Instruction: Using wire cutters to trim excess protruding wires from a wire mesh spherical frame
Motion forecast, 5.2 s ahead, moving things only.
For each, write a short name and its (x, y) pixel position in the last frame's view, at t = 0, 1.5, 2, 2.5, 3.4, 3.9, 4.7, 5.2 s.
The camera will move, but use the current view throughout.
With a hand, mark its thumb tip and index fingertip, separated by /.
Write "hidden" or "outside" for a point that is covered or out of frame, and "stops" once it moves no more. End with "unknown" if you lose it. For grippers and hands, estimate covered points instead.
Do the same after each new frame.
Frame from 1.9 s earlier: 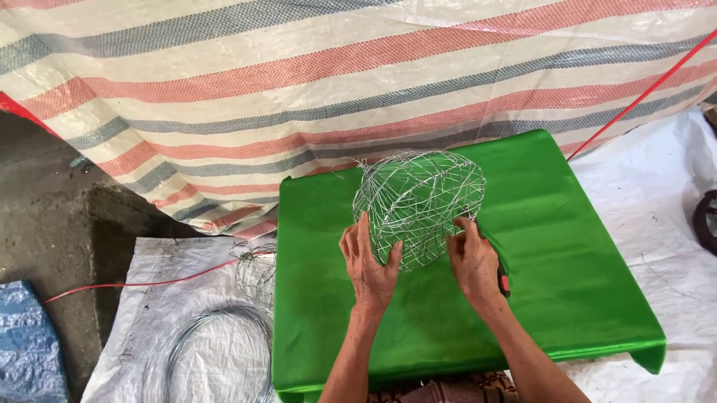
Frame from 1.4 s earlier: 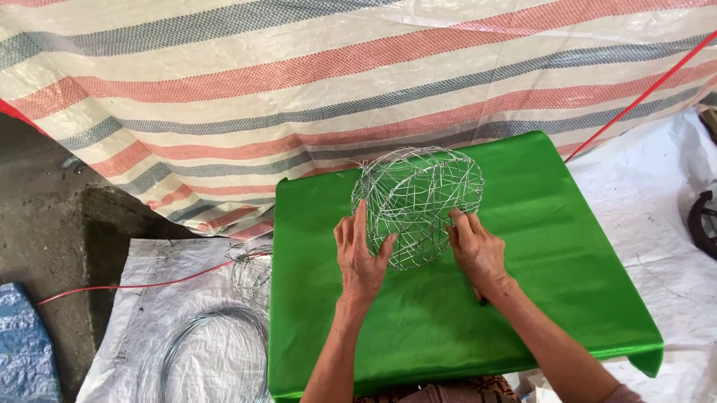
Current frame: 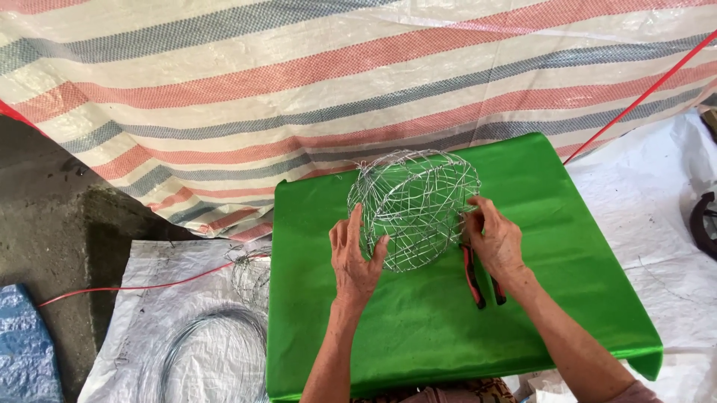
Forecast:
spherical wire mesh frame: (413, 209) (412, 213) (412, 212) (413, 211) (414, 210) (410, 218) (399, 221) (397, 223)
left hand: (384, 236)/(359, 208) (383, 242)/(357, 215) (383, 240)/(359, 215) (384, 241)/(359, 214) (436, 177)/(427, 155) (415, 199)/(413, 180) (404, 206)/(408, 190) (402, 208)/(405, 192)
right hand: (474, 218)/(471, 201) (452, 213)/(452, 206) (459, 216)/(460, 204) (450, 218)/(451, 209) (473, 203)/(474, 190) (459, 203)/(471, 182) (457, 197)/(459, 181) (456, 200)/(461, 181)

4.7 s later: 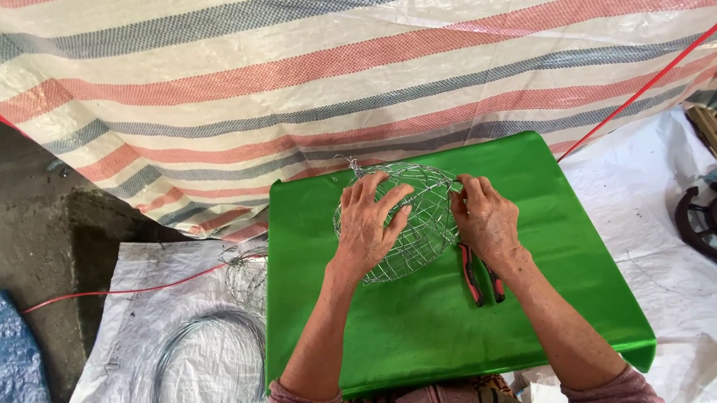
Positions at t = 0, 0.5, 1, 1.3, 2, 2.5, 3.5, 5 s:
left hand: (406, 207)/(410, 190) (404, 208)/(407, 192) (405, 209)/(407, 195) (404, 207)/(407, 192) (409, 208)/(409, 193) (410, 208)/(410, 193) (415, 216)/(414, 190) (427, 209)/(412, 194)
right hand: (457, 196)/(460, 180) (456, 199)/(462, 181) (434, 204)/(442, 204) (454, 204)/(455, 204) (424, 202)/(427, 202) (432, 195)/(434, 203) (427, 208)/(433, 207) (490, 203)/(488, 199)

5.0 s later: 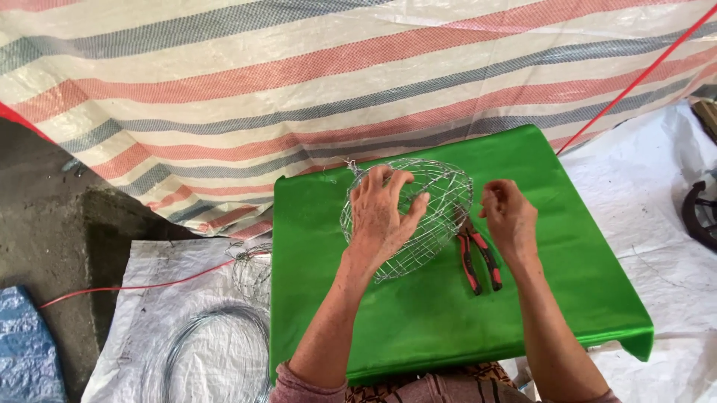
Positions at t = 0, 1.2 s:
spherical wire mesh frame: (407, 217) (398, 203)
left hand: (425, 198)/(410, 184) (350, 233)/(347, 220)
right hand: (488, 194)/(486, 191) (440, 172)/(430, 167)

